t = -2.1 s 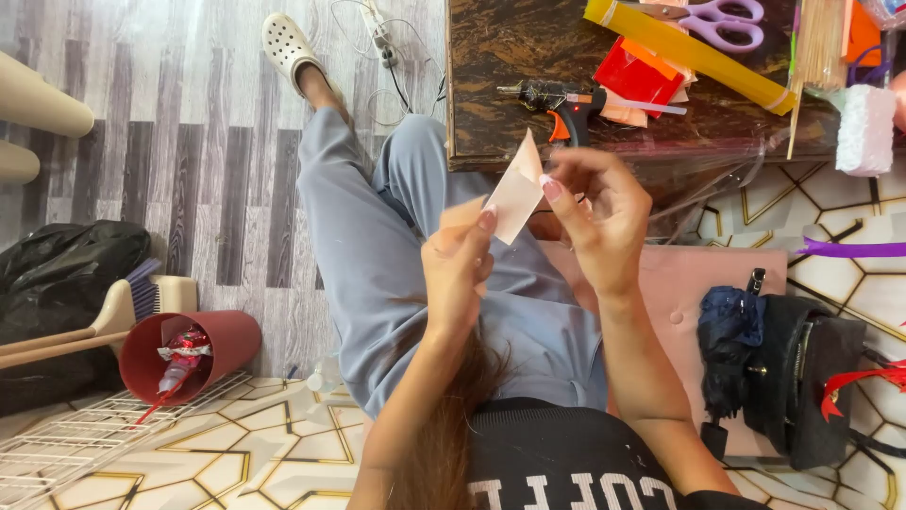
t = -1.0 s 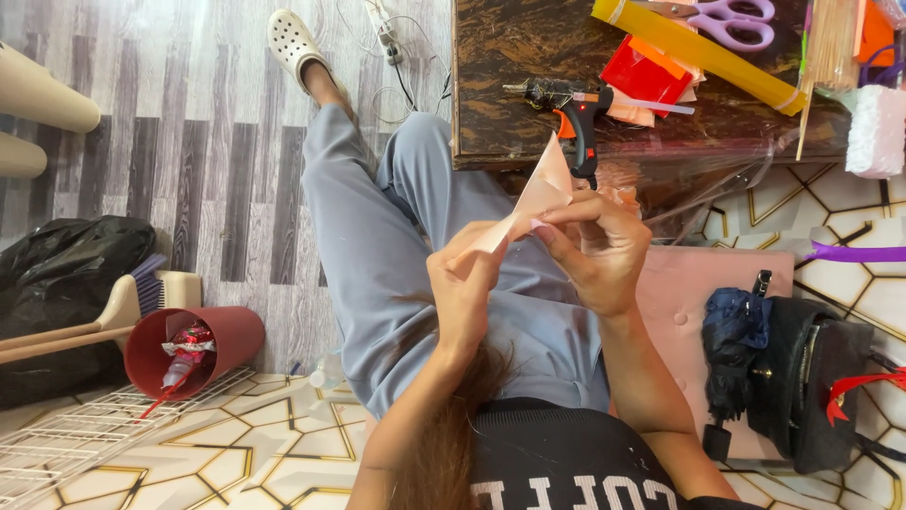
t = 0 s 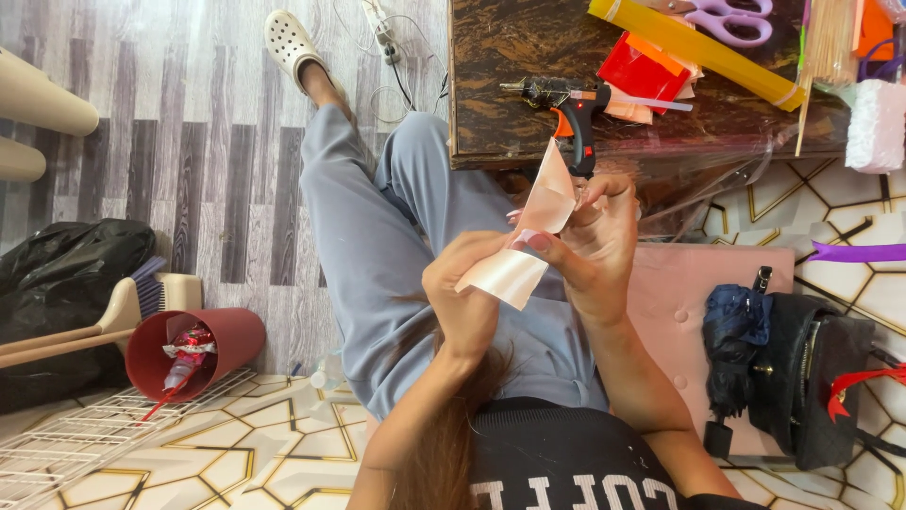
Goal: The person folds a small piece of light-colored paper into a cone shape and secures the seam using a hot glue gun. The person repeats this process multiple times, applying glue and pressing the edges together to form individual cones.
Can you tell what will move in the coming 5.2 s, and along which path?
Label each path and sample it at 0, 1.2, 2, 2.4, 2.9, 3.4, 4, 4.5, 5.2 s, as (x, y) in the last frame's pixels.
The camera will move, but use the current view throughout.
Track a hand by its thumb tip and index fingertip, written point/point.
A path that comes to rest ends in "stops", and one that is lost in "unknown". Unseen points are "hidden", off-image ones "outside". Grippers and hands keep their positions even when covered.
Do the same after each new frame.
black and orange hot glue gun: (568, 101) (568, 101) (568, 101) (568, 101) (573, 112) (599, 142) (594, 146) (605, 146) (613, 166)
peach paper strip: (546, 198) (545, 217) (489, 196) (485, 193) (491, 195) (497, 196) (497, 197) (499, 202) (491, 198)
spare peach paper strips: (503, 276) (485, 254) (441, 215) (438, 214) (459, 217) (457, 209) (464, 214) (466, 229) (457, 223)
left hand: (521, 244)/(519, 238) (513, 240)/(507, 237) (478, 211)/(478, 233) (476, 197)/(469, 204) (486, 198)/(478, 195) (493, 203)/(485, 205) (494, 203)/(486, 204) (490, 212)/(484, 214) (481, 207)/(476, 209)
right hand: (525, 235)/(587, 203) (550, 207)/(575, 164) (580, 169)/(571, 166) (579, 128)/(612, 117) (566, 141)/(601, 131) (584, 174)/(622, 154) (587, 175)/(627, 154) (590, 176)/(637, 157) (604, 188)/(641, 171)

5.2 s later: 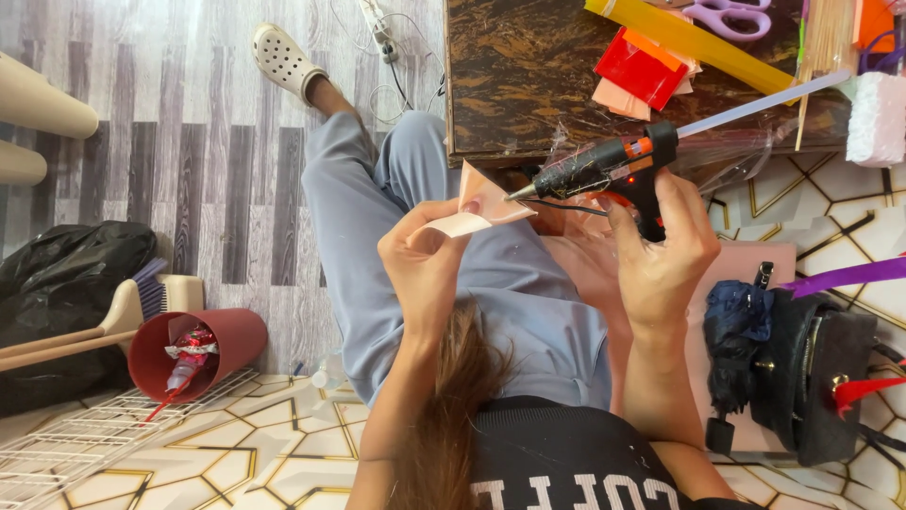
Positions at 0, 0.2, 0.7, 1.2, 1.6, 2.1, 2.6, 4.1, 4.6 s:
black and orange hot glue gun: (612, 166) (612, 166) (586, 114) (566, 103) (559, 106) stops
peach paper strip: (490, 198) (491, 198) (495, 204) (492, 202) (502, 199) (517, 191) (518, 185) (534, 203) (514, 208)
spare peach paper strips: (456, 224) (458, 224) (451, 230) (447, 227) (442, 208) (463, 205) (480, 225) (497, 257) (476, 214)
left hand: (480, 207)/(475, 209) (481, 208)/(475, 211) (485, 211)/(477, 215) (482, 208)/(474, 212) (491, 199)/(483, 209) (502, 210)/(478, 248) (525, 226)/(520, 238) (532, 249)/(528, 237) (510, 202)/(512, 196)
right hand: (603, 187)/(640, 170) (601, 187)/(643, 170) (574, 149)/(619, 121) (556, 131)/(596, 104) (549, 195)/(577, 164) (542, 234)/(542, 237) (537, 227)/(540, 222) (535, 226)/(578, 178) (525, 238)/(562, 205)

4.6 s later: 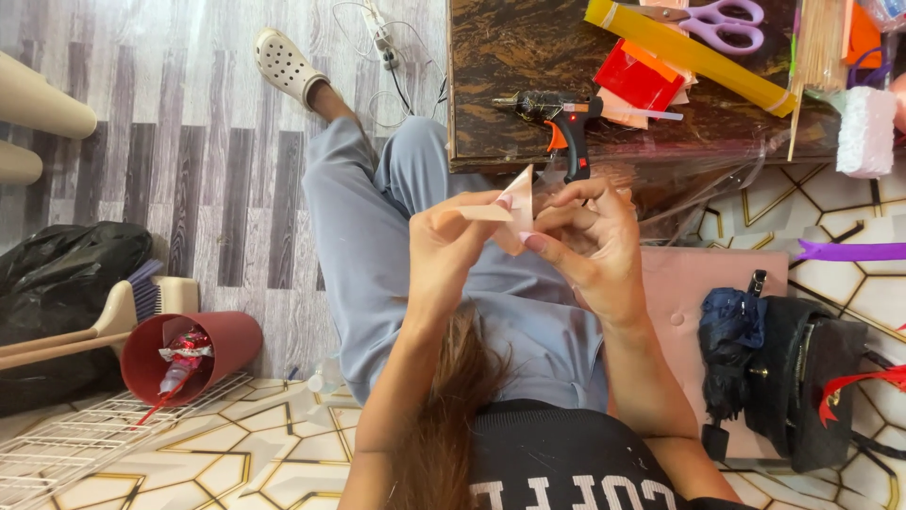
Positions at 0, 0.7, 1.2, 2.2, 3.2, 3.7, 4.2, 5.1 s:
peach paper strip: (515, 210) (519, 233) (516, 240) (512, 239) (510, 245) (513, 244) hidden hidden
spare peach paper strips: (478, 214) (488, 226) (469, 218) (481, 230) (482, 229) (480, 223) (516, 230) (460, 209)
left hand: (512, 203)/(514, 198) (524, 224)/(531, 216) (519, 220)/(526, 215) (518, 224)/(517, 216) (512, 220)/(514, 211) (518, 220)/(520, 219) (515, 239)/(528, 223) (482, 207)/(501, 192)
right hand: (526, 239)/(562, 207) (531, 214)/(529, 205) (538, 223)/(530, 212) (554, 215)/(540, 199) (524, 227)/(525, 223) (544, 249)/(549, 246) (545, 247)/(544, 247) (523, 242)/(512, 233)

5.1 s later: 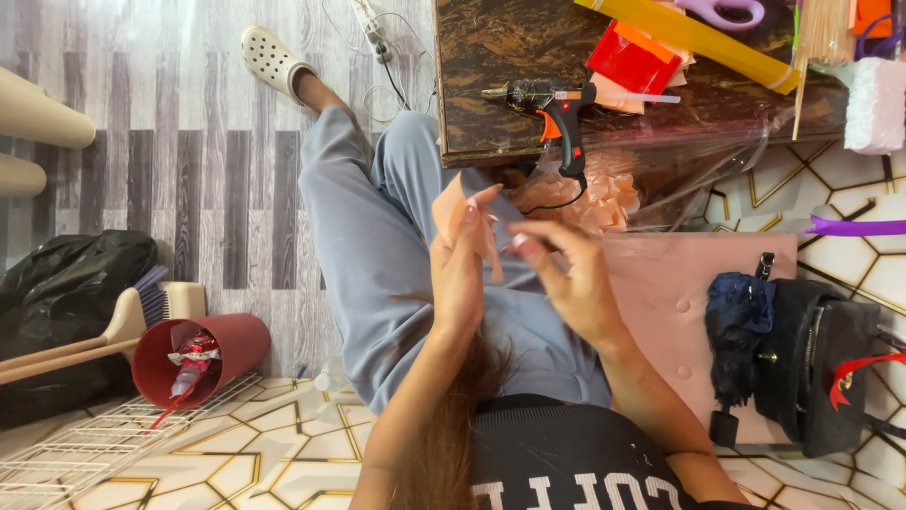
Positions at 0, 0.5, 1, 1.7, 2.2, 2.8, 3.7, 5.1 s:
black and orange hot glue gun: (552, 101) (552, 101) (552, 101) (548, 100) (581, 97) (579, 102) (576, 132) (619, 145)
peach paper strip: (490, 246) (489, 229) (516, 205) (473, 200) (456, 195) (451, 196) (446, 196) (464, 201)
spare peach paper strips: (450, 210) (424, 204) (428, 225) (418, 226) (419, 214) (402, 216) (396, 220) (416, 219)
left hand: (472, 206)/(491, 190) (448, 207)/(479, 186) (483, 232)/(460, 190) (450, 200)/(450, 201) (437, 192)/(438, 199) (431, 192)/(430, 201) (429, 192)/(428, 207) (437, 193)/(439, 207)
right hand: (515, 241)/(504, 232) (510, 217)/(506, 211) (548, 187)/(547, 193) (521, 139)/(583, 119) (572, 126)/(609, 110) (562, 133)/(601, 113) (564, 165)/(605, 138) (593, 173)/(626, 171)

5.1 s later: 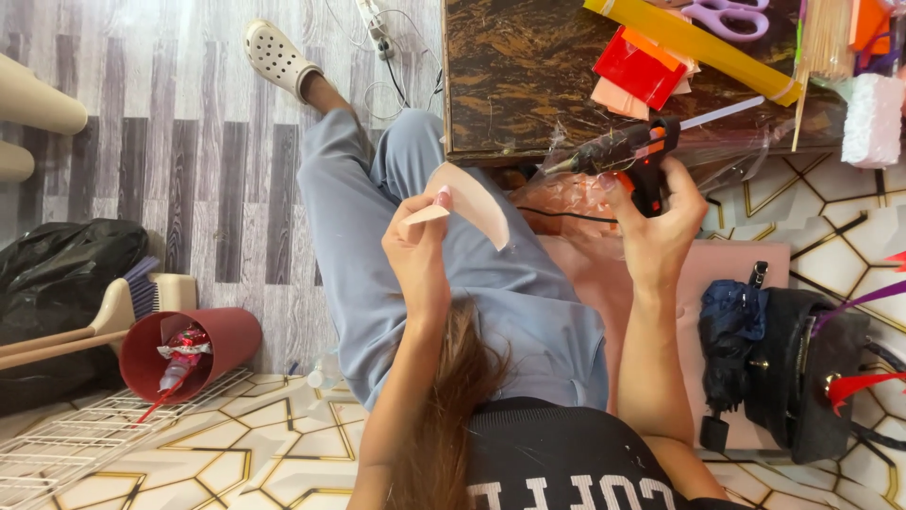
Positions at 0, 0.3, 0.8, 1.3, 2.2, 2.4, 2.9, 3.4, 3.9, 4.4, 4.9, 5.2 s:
black and orange hot glue gun: (627, 149) (613, 157) (592, 161) (590, 163) (620, 199) (618, 198) (609, 202) (594, 136) (577, 100) stops
peach paper strip: (473, 200) (488, 216) (496, 226) (499, 228) (475, 211) (474, 210) (470, 209) (477, 223) (481, 219) (499, 219) (528, 236) (511, 247)
spare peach paper strips: (423, 215) (434, 230) (449, 245) (457, 251) (431, 242) (429, 241) (414, 242) (395, 247) (406, 237) (443, 225) (472, 249) (455, 238)
left hand: (446, 191)/(447, 205) (460, 201)/(454, 217) (471, 212)/(461, 223) (478, 217)/(470, 223) (448, 200)/(440, 210) (445, 199)/(438, 211) (441, 206)/(437, 224) (440, 209)/(431, 233) (445, 205)/(434, 235) (468, 204)/(468, 236) (500, 227)/(498, 229) (486, 215)/(490, 216)
right hand: (600, 176)/(632, 175) (587, 178)/(632, 188) (575, 180)/(612, 185) (573, 182)/(612, 189) (611, 221)/(645, 223) (609, 220)/(640, 222) (608, 222)/(635, 222) (582, 162)/(621, 148) (562, 125)/(606, 109) (580, 133)/(608, 131) (514, 215)/(516, 195) (504, 215)/(505, 198)

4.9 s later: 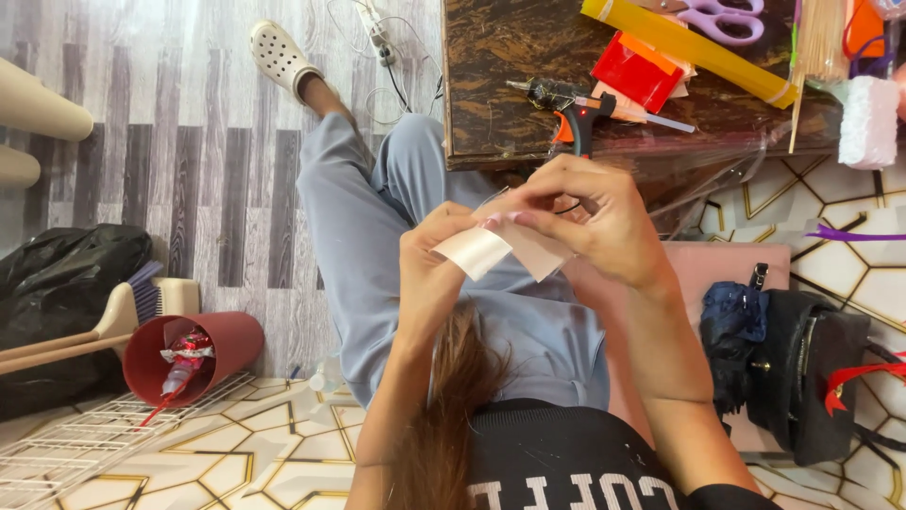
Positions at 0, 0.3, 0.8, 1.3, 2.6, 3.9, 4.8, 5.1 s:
peach paper strip: (527, 238) (510, 248) (507, 250) (497, 246) (498, 244) (506, 215) (518, 201) (521, 201)
spare peach paper strips: (471, 251) (455, 240) (436, 229) (432, 258) (439, 236) (461, 252) (463, 256) (462, 272)
left hand: (500, 229)/(497, 231) (485, 217)/(489, 218) (468, 205)/(482, 254) (477, 218)/(479, 222) (473, 211)/(474, 202) (495, 237)/(506, 227) (493, 234)/(504, 229) (520, 248)/(512, 221)
right hand: (512, 217)/(515, 198) (503, 217)/(504, 201) (513, 217)/(503, 224) (518, 229)/(513, 207) (498, 236)/(498, 236) (520, 228)/(514, 236) (498, 236)/(509, 225) (501, 230)/(513, 224)

